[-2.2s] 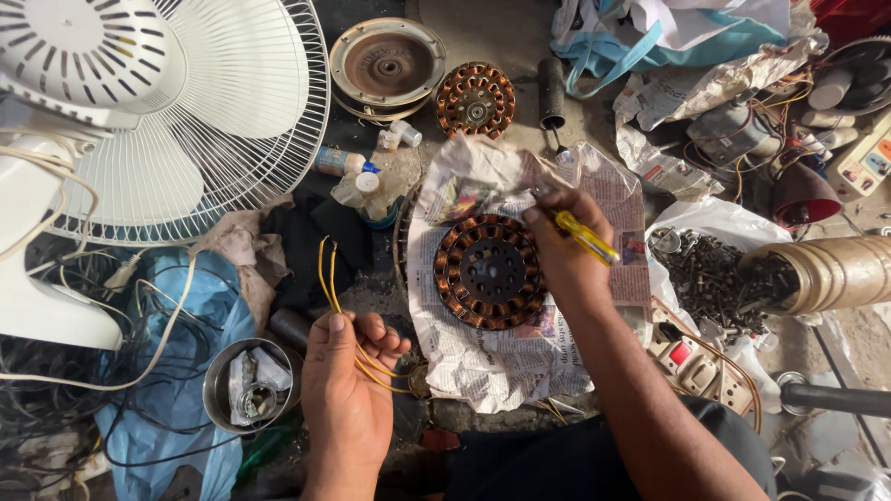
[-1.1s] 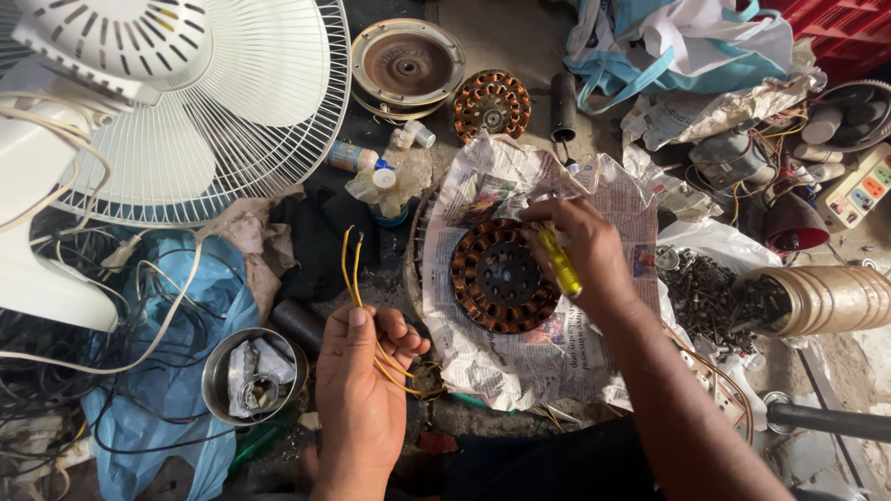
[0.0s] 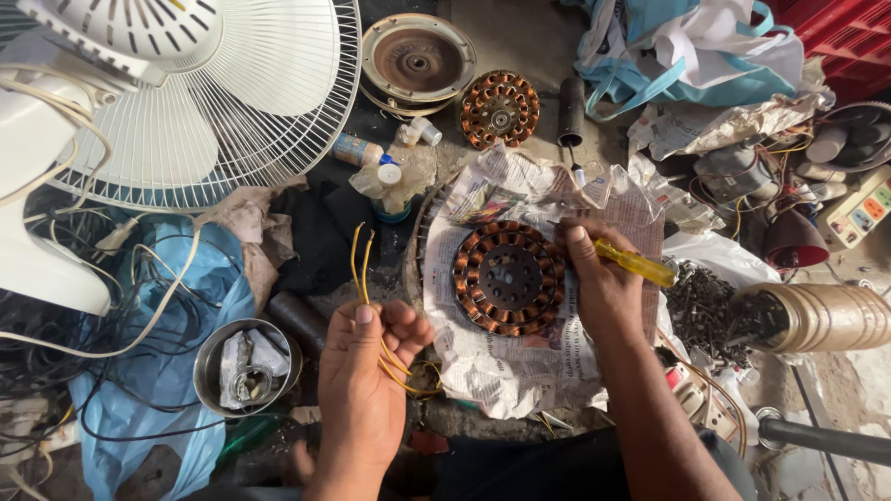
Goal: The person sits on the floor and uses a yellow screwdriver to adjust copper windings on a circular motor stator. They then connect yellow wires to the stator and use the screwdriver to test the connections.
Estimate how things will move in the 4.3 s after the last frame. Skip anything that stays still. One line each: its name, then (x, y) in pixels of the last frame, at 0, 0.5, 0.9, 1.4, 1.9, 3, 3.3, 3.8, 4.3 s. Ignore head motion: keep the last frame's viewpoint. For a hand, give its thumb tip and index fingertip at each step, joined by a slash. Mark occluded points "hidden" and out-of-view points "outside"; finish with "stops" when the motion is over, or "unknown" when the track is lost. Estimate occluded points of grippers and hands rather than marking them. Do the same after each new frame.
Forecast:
yellow tester screwdriver: (629, 260) (608, 266) (616, 255) (611, 254) (615, 260) (608, 258) (614, 257) (613, 255) (606, 261)
yellow test wire: (359, 289) (398, 244) (402, 240) stops
yellow test wire: (366, 284) (404, 241) (409, 238) stops
crumpled newspaper sheet: (568, 299) (555, 320) (559, 316) stops
left hand: (364, 309)/(381, 309) (405, 263)/(417, 261) (411, 258)/(421, 259) stops
right hand: (571, 234)/(566, 227) (553, 240)/(562, 243) (555, 232)/(566, 237) (552, 234)/(565, 240) (554, 233)/(568, 238) (548, 233)/(560, 239) (553, 232)/(565, 239) (553, 232)/(564, 240) (542, 241)/(554, 244)

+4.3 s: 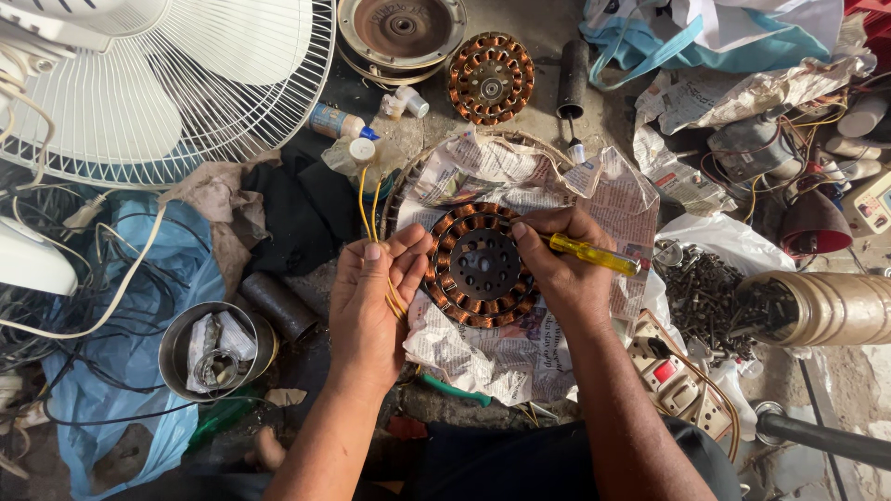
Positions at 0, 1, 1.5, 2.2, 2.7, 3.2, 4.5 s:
yellow tester screwdriver: (589, 253) (591, 246) (591, 251) (676, 374) outside (746, 313) (646, 261)
yellow test wire: (366, 223) (366, 227) (364, 228) (340, 257) (480, 410) (429, 329) (441, 291)
yellow test wire: (374, 221) (374, 226) (372, 226) (353, 253) (484, 410) (640, 265) (581, 242)
crumpled newspaper sheet: (540, 306) (543, 307) (542, 308) (559, 254) stops
left hand: (373, 245)/(389, 244) (373, 247)/(389, 246) (370, 247)/(386, 246) (358, 295)/(367, 288) (476, 439)/(482, 433) (407, 350)/(391, 344) (417, 312)/(416, 312)
right hand: (521, 230)/(534, 233) (518, 231)/(529, 231) (520, 231)/(533, 233) (604, 329)/(578, 320) (506, 494)/(501, 484) (681, 299)/(659, 285) (608, 260)/(596, 252)

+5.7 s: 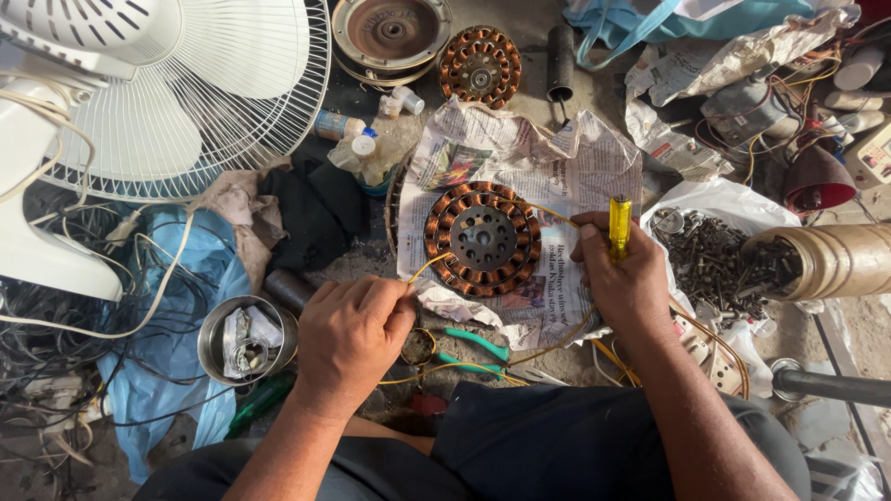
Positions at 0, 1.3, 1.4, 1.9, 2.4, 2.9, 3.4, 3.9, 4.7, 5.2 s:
yellow tester screwdriver: (620, 228) (620, 229) (627, 227) (621, 228) (624, 229) (621, 229) (620, 233) (600, 236) stops

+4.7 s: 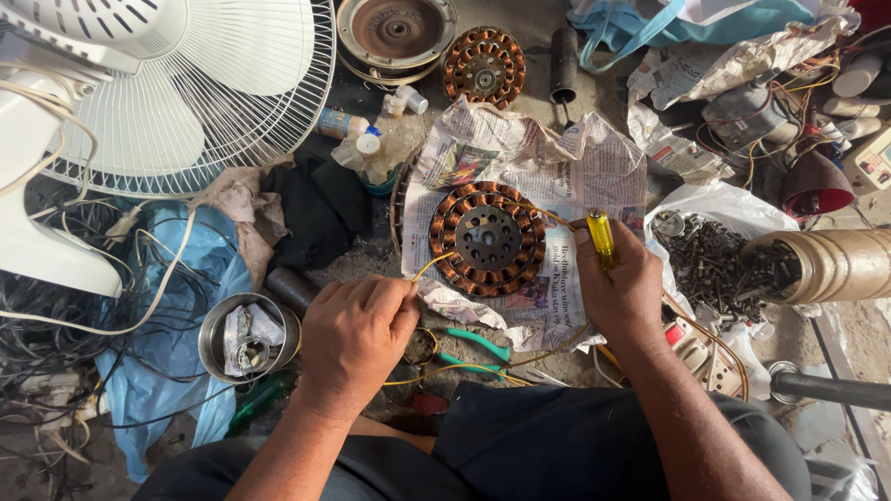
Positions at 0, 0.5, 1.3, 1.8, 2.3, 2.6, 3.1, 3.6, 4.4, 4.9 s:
yellow tester screwdriver: (601, 239) (605, 240) (604, 239) (603, 239) (604, 243) (603, 244) (605, 243) (606, 242) (641, 245) (458, 459)
yellow test wire: (425, 269) (424, 269) (426, 270) (420, 272) (421, 272) (420, 274) (421, 274) (422, 274) (421, 271) (404, 340)
yellow test wire: (560, 220) (561, 220) (559, 219) (558, 218) (560, 220) (560, 222) (561, 222) (559, 221) (571, 214) (411, 336)
left hand: (411, 290)/(403, 291) (410, 292)/(402, 291) (413, 293)/(403, 292) (407, 297)/(397, 297) (407, 296)/(397, 296) (408, 298)/(398, 296) (407, 297)/(398, 296) (408, 298)/(398, 296) (405, 294)/(393, 296) (411, 375)/(425, 373)
right hand: (581, 232)/(579, 228) (582, 232)/(580, 227) (582, 231)/(579, 228) (581, 233)/(579, 230) (584, 233)/(580, 229) (582, 234)/(578, 229) (583, 233)/(580, 229) (581, 235)/(575, 232) (607, 240)/(597, 233) (450, 395)/(453, 380)

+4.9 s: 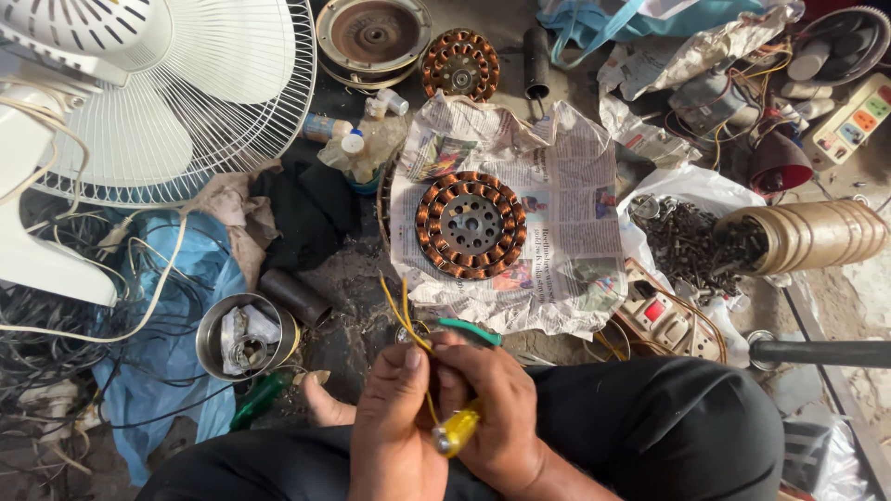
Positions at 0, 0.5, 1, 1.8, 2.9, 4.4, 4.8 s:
yellow tester screwdriver: (458, 427) (636, 263) (600, 263) (600, 252) (604, 248) (600, 247) (600, 255)
yellow test wire: (401, 320) (370, 214) (371, 218) (372, 220) stops
yellow test wire: (408, 315) (376, 207) stops
left hand: (409, 352)/(423, 350) (380, 236)/(388, 239) stops
right hand: (448, 369)/(450, 353) (575, 234)/(559, 243) (541, 242)/(548, 248) (537, 236)/(542, 237) (543, 236)/(542, 235) stops

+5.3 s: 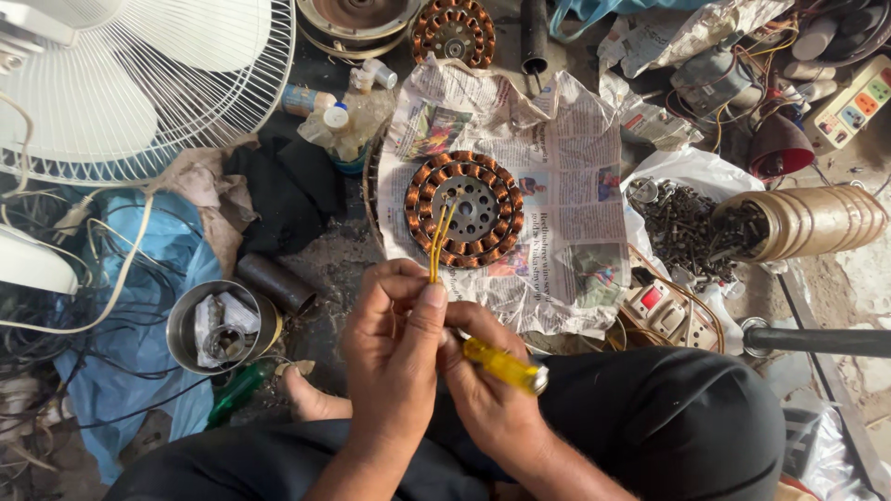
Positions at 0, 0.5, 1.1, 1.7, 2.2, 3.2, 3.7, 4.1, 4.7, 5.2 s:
yellow tester screwdriver: (500, 363) (686, 214) (655, 209) (641, 213) (634, 216) (642, 216) (642, 215) (640, 215) (643, 213) (657, 214)
yellow test wire: (433, 255) (398, 248) (413, 239) (410, 238) (408, 238) (412, 233) (432, 236) stops
yellow test wire: (439, 250) (596, 207) (568, 225) (562, 234) (559, 241) (562, 243) (563, 242) (561, 242) (563, 235) (568, 232)
left hand: (436, 295)/(437, 297) (381, 264)/(372, 262) (401, 263)/(391, 265) (399, 259)/(388, 259) (400, 257)/(388, 258) (407, 257)/(395, 258) (416, 258)/(412, 249) stops
right hand: (443, 332)/(434, 320) (624, 231)/(614, 217) (608, 242)/(595, 231) (604, 252)/(583, 243) (605, 254)/(583, 247) (607, 255)/(583, 249) (608, 254)/(585, 249) (609, 256)/(585, 250) (605, 251)/(583, 241) (611, 250)/(591, 237)

